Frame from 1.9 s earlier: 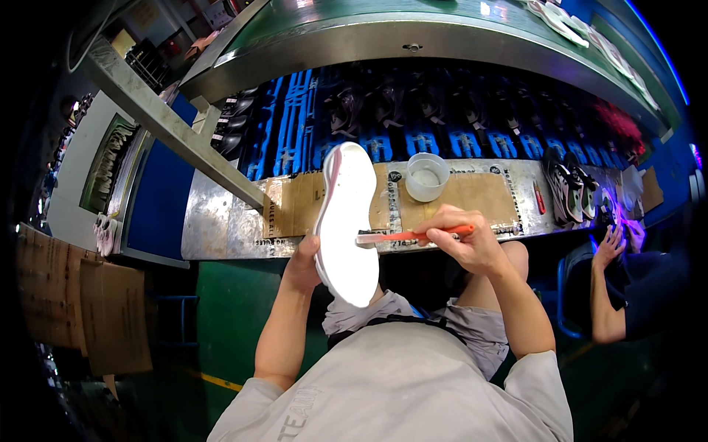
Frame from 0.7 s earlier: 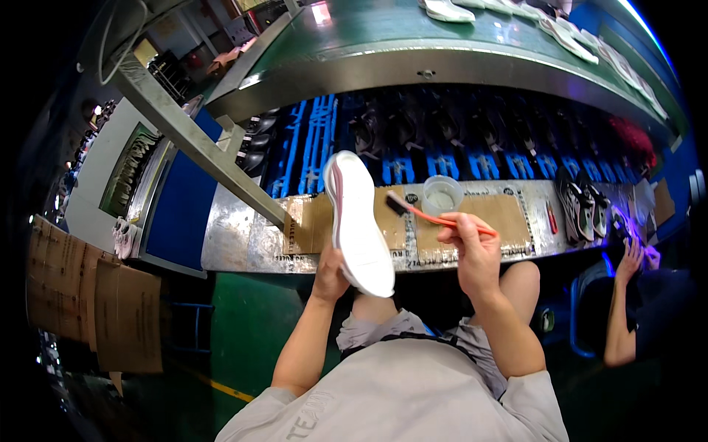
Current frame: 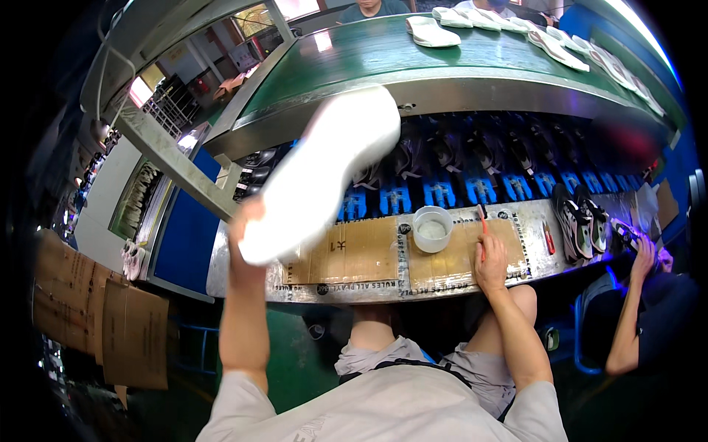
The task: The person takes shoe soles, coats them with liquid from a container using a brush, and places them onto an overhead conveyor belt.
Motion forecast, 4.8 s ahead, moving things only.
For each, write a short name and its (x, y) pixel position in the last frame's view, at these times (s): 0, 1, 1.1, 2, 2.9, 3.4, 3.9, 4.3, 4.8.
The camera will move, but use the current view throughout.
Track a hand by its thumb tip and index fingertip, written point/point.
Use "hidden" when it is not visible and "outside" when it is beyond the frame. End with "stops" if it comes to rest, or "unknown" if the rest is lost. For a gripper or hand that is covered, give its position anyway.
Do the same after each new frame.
white shoe sole: (315, 177) hidden hidden (405, 21) stops
orange-handled brush: (483, 232) (486, 231) (486, 231) (487, 240) (489, 232) (447, 227) stops
left hand: (257, 202)/(293, 181) (317, 70)/(297, 76) (317, 70)/(297, 76) (320, 79)/(304, 78) (366, 166)/(359, 147) (396, 329)/(386, 318) (382, 328)/(373, 323) (377, 335)/(373, 333) (364, 344)/(357, 354)
right hand: (479, 245)/(481, 238) (481, 247)/(481, 238) (481, 247)/(482, 238) (481, 257)/(484, 243) (487, 249)/(488, 241) (450, 246)/(449, 220) (434, 329)/(425, 320) (397, 331)/(403, 324) (404, 336)/(404, 338)

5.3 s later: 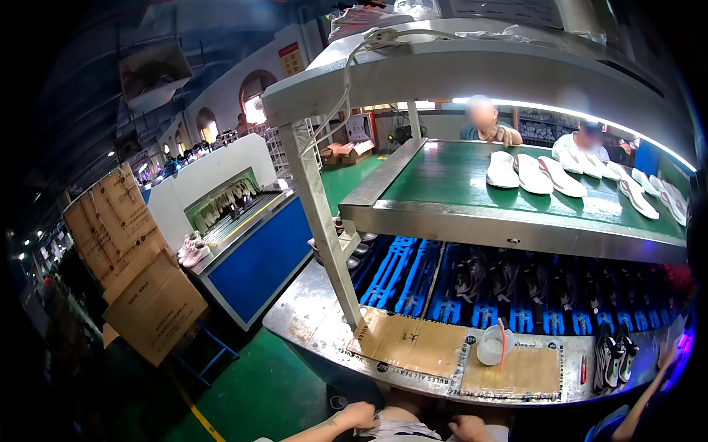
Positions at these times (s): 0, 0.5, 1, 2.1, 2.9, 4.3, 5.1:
left hand: (381, 422)/(369, 415) (451, 433)/(456, 421) outside/(458, 441) outside outside outside unknown
right hand: (448, 426)/(456, 420) (483, 437)/(496, 428) outside (453, 428)/(457, 426) outside unknown

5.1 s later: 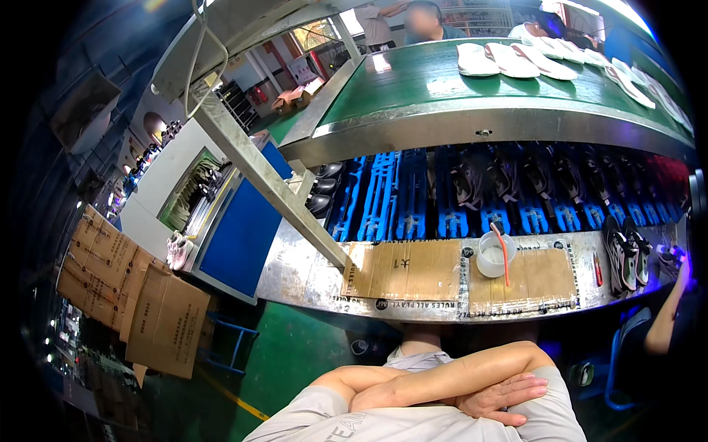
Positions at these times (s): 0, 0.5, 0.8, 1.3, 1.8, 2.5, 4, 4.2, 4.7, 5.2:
right hand: (379, 418)/(354, 415) (376, 421)/(351, 418) (375, 422)/(351, 421) (376, 422)/(352, 422) (373, 425)/(350, 425) (376, 425)/(354, 426) (370, 430)/(350, 433) (368, 431)/(349, 435) unknown

